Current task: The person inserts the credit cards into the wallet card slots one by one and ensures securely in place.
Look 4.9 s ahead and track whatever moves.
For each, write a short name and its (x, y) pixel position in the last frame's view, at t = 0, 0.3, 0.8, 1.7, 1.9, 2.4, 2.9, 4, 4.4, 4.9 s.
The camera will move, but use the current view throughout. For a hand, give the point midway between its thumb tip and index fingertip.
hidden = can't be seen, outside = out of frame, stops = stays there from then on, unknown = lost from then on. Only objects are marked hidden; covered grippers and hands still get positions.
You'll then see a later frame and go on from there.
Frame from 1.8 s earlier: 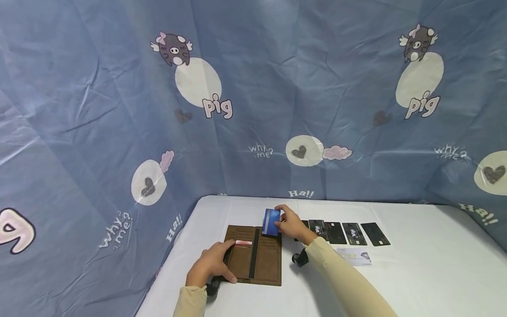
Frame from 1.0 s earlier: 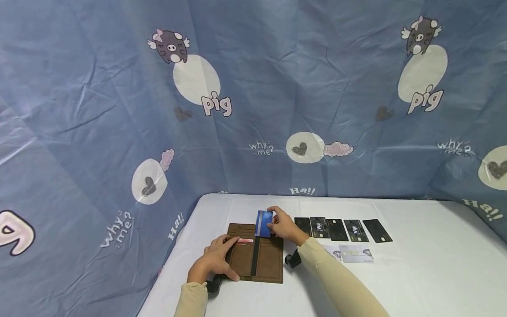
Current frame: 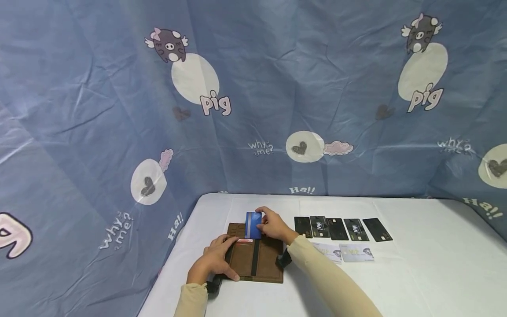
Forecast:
blue credit card: (253, 225) (249, 226) (247, 226) (246, 231) (246, 231) (247, 232) (246, 232) (245, 236) stops
right hand: (251, 219) (247, 219) (244, 219) (244, 229) (244, 229) (244, 232) (244, 232) (240, 238) stops

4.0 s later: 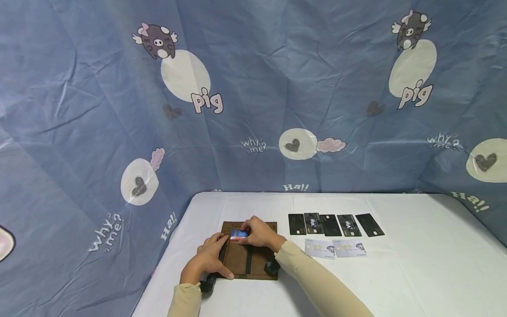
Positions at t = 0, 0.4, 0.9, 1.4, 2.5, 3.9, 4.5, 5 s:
right hand: (235, 237) (235, 237) (235, 239) (235, 240) (235, 242) (238, 235) (259, 226) (276, 223)

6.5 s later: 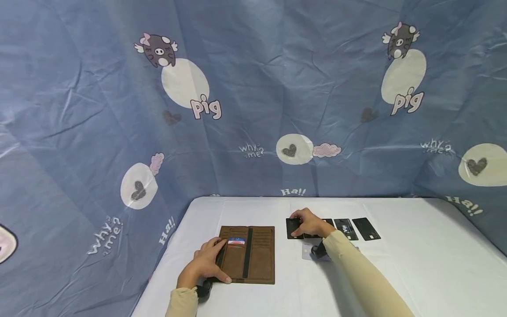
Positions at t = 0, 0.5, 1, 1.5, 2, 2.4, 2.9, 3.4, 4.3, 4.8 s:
plain black credit card: (295, 229) (294, 232) (294, 231) (293, 230) (294, 228) (293, 225) (291, 219) (284, 212) (262, 215) (250, 219)
right hand: (286, 227) (286, 229) (287, 228) (285, 227) (286, 224) (287, 218) (285, 213) (280, 206) (257, 209) (245, 213)

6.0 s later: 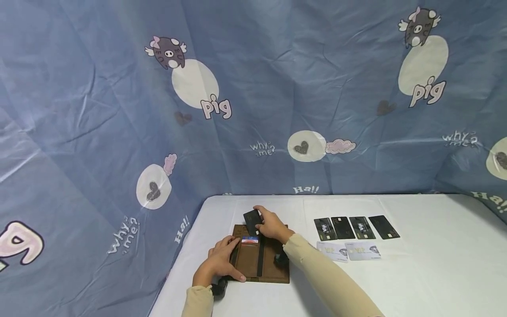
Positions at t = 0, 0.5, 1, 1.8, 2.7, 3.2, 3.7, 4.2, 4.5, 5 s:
plain black credit card: (253, 223) (252, 224) (251, 224) (250, 226) (251, 227) (252, 228) (251, 230) stops
right hand: (250, 216) (248, 218) (247, 217) (248, 219) (250, 222) (249, 225) (249, 229) (247, 231) (246, 235) (246, 239)

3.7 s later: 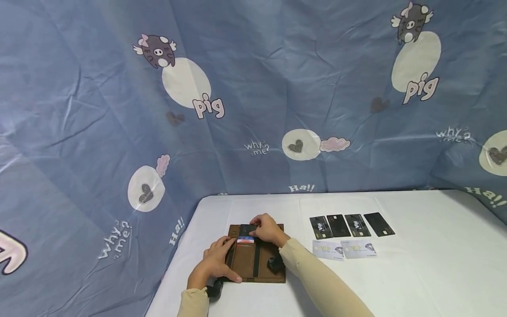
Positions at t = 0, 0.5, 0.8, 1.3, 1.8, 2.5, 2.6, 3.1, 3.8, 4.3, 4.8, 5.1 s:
right hand: (245, 229) (243, 231) (241, 236) (241, 239) (242, 240) (242, 242) (242, 241) (242, 242) (260, 228) (284, 221) (300, 220) (302, 220)

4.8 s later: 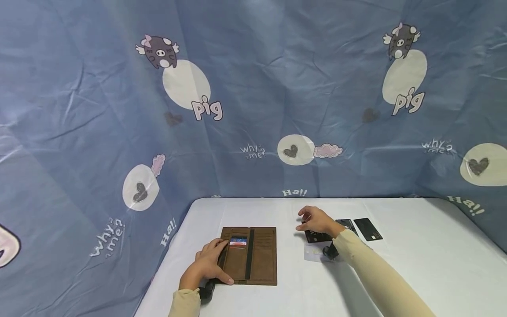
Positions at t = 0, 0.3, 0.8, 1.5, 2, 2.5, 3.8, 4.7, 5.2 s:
right hand: (292, 223) (295, 224) (304, 223) (306, 228) (304, 228) (304, 230) (306, 232) (303, 222) (301, 221)

